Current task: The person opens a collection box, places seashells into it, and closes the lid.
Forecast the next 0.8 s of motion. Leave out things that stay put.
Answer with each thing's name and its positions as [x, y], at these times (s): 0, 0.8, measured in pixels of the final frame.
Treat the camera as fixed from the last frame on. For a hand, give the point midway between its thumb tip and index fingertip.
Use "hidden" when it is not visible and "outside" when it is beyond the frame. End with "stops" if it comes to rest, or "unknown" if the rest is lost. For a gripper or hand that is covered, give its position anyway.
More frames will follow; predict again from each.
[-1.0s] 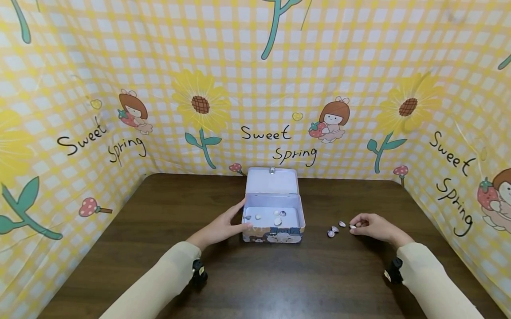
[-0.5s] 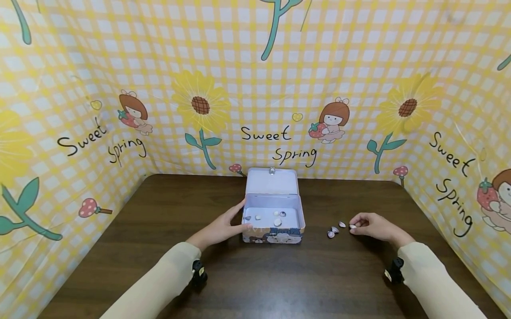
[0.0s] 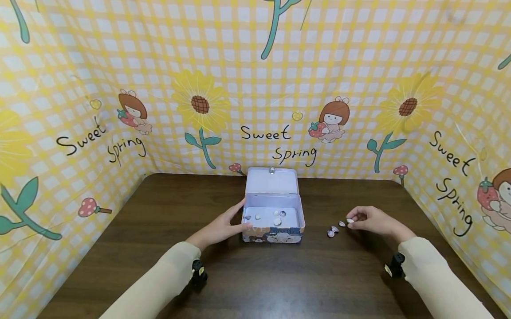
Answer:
small white seashell: [350, 221] [337, 211]
right hand: [334, 221] [321, 213]

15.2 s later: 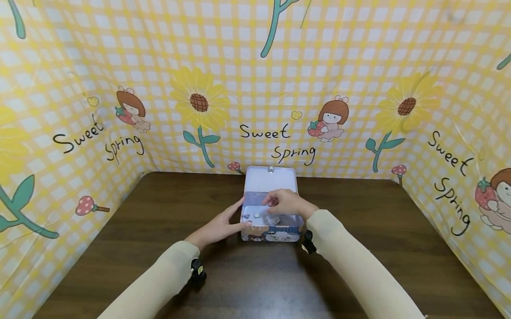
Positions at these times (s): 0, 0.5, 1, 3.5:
right hand: [253, 209] [254, 208] [264, 207] [318, 223]

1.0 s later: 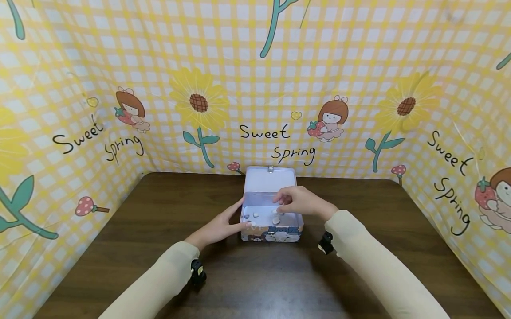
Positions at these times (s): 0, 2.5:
right hand: [263, 207] [318, 223]

